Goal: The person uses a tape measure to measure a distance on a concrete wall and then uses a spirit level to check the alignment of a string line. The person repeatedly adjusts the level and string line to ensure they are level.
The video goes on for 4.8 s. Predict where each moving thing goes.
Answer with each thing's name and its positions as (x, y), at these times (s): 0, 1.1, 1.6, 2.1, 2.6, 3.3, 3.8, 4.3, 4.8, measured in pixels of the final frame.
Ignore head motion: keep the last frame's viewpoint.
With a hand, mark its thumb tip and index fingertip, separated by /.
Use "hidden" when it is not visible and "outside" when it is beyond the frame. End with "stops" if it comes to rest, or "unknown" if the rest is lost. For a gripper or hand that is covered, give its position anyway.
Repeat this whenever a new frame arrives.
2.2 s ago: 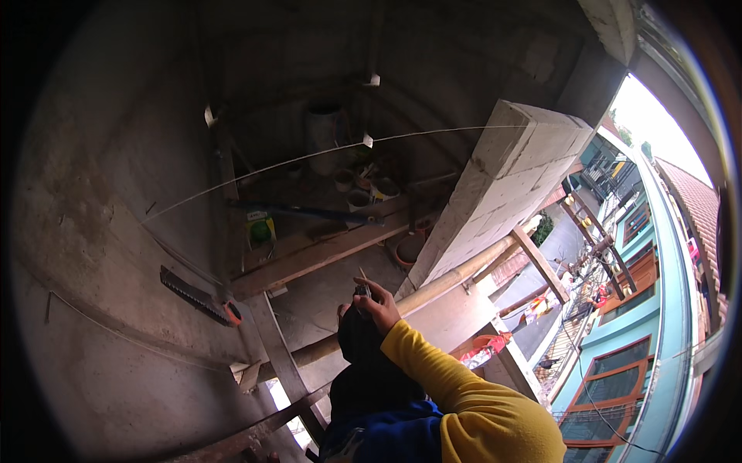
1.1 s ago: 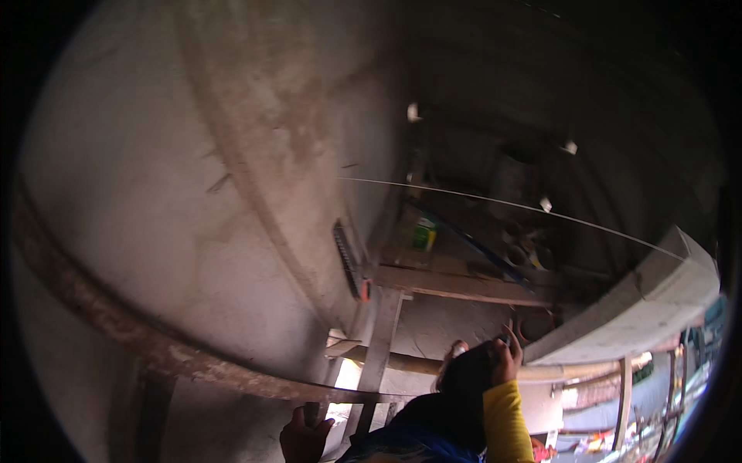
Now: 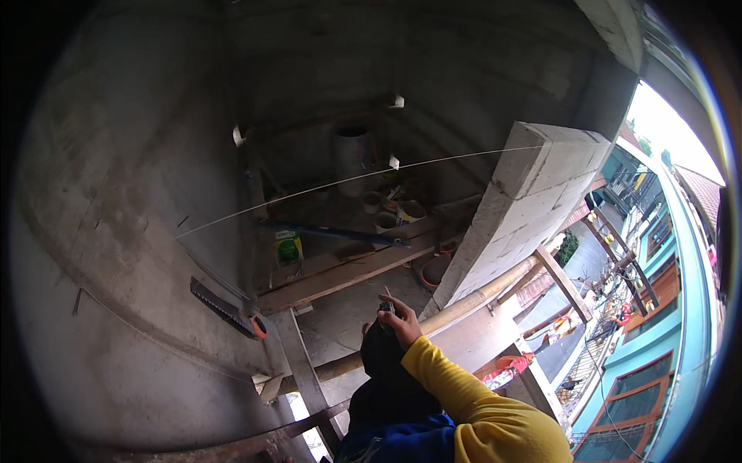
black and orange tape measure: (386, 313) (383, 311) (383, 311) (382, 311) (383, 310) (377, 336) (318, 416) (311, 430) (312, 364)
wooden pencil: (390, 299) (387, 299) (387, 299) (386, 299) (387, 298) (373, 318) (306, 394) (305, 396) (339, 335)
left hand: (289, 462)/(266, 457) (288, 462)/(267, 454) (288, 459)/(262, 456) (281, 461)/(261, 457) (287, 459)/(263, 456) (298, 458)/(282, 454) (301, 431)/(330, 419) (294, 435)/(304, 423) (328, 368)/(300, 351)
right hand: (381, 315)/(380, 299) (379, 314)/(378, 300) (379, 314)/(377, 300) (378, 314)/(377, 297) (379, 314)/(377, 298) (368, 347)/(365, 323) (320, 430)/(301, 401) (313, 427)/(306, 414) (333, 365)/(335, 360)

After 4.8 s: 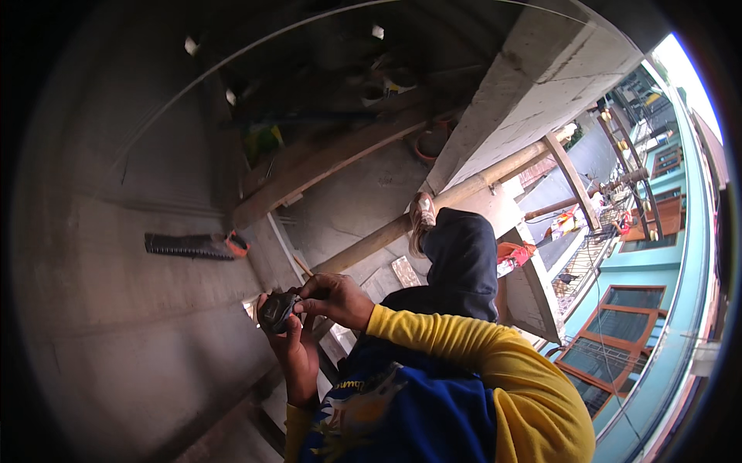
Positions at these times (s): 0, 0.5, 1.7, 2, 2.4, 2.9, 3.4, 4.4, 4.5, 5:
black and orange tape measure: (278, 313) (258, 145) hidden hidden outside outside outside outside outside outside
wooden pencil: (305, 269) (433, 187) hidden hidden hidden (443, 109) (464, 140) (556, 173) (558, 176) (556, 190)
left hand: (293, 320)/(265, 295) (289, 152)/(242, 121) unknown
right hand: (301, 310)/(305, 300) (420, 212)/(420, 213) (424, 128)/(423, 124) (428, 116)/(429, 107) (437, 72)/(437, 73) (425, 127)/(432, 121) (457, 152)/(472, 127) (565, 163)/(541, 120) (568, 165)/(541, 120) (494, 193)/(499, 182)

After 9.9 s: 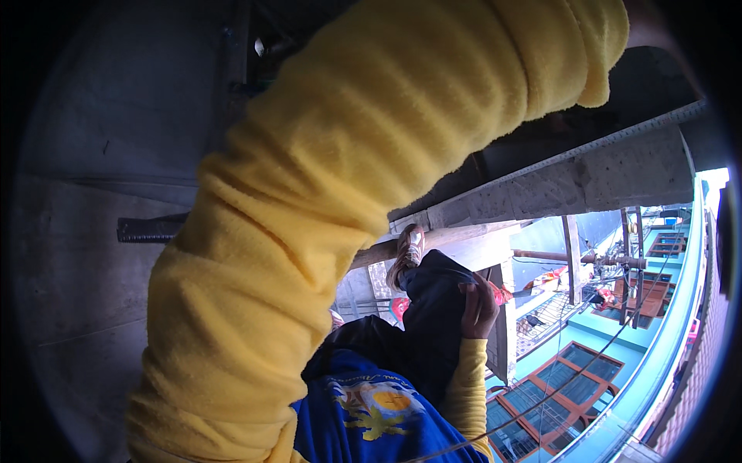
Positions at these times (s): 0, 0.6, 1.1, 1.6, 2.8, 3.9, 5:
wooden pencil: hidden hidden (478, 285) (478, 281) (627, 231) (604, 247) (644, 190)
right hand: (475, 286)/(475, 275) (472, 285)/(474, 274) (467, 286)/(469, 275) (472, 286)/(471, 272) (634, 189)/(647, 180) (611, 215)/(599, 193) (648, 169)/(656, 159)

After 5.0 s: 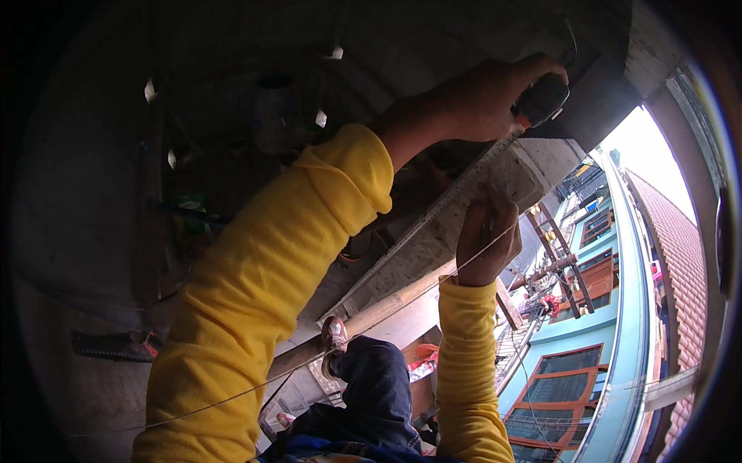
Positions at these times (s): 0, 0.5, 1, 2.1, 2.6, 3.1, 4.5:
black and orange tape measure: (541, 100) (542, 100) (541, 101) (539, 98) (535, 95) hidden (395, 53)
wooden pencil: (488, 218) (487, 215) (497, 236) (489, 214) (496, 244) (496, 195) hidden
right hand: (488, 199)/(491, 187) (488, 197)/(490, 188) (497, 211)/(497, 199) (486, 188)/(491, 191) (493, 207)/(501, 204) (487, 192)/(490, 187) (479, 196)/(485, 192)

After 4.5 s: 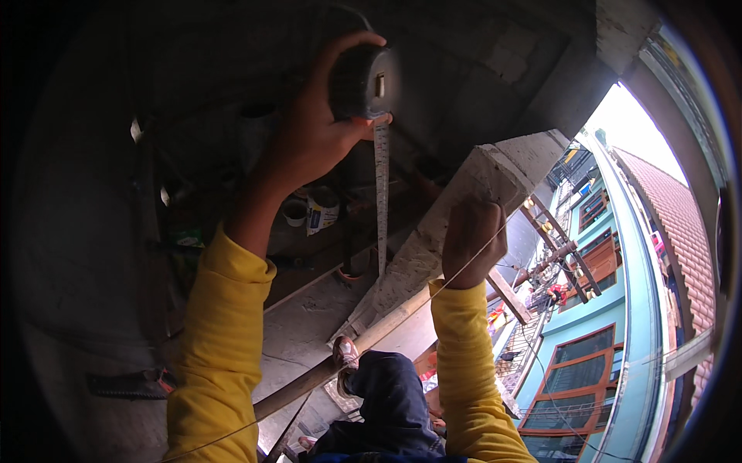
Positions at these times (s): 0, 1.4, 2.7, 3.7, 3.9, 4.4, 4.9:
black and orange tape measure: (364, 83) (79, 277) (155, 422) (152, 462) (155, 460) (157, 459) (157, 448)
wooden pencil: hidden (346, 353) (237, 408) (236, 414) (233, 416) (241, 437) (256, 451)
left hand: (381, 114)/(379, 45) (105, 285)/(62, 251) (183, 444)/(139, 434) outside outside outside (187, 461)/(133, 444)
right hand: (464, 207)/(469, 203) (326, 366)/(329, 347) (229, 426)/(227, 416) (232, 430)/(222, 421) (228, 433)/(219, 425) (226, 448)/(226, 438) outside/(237, 453)

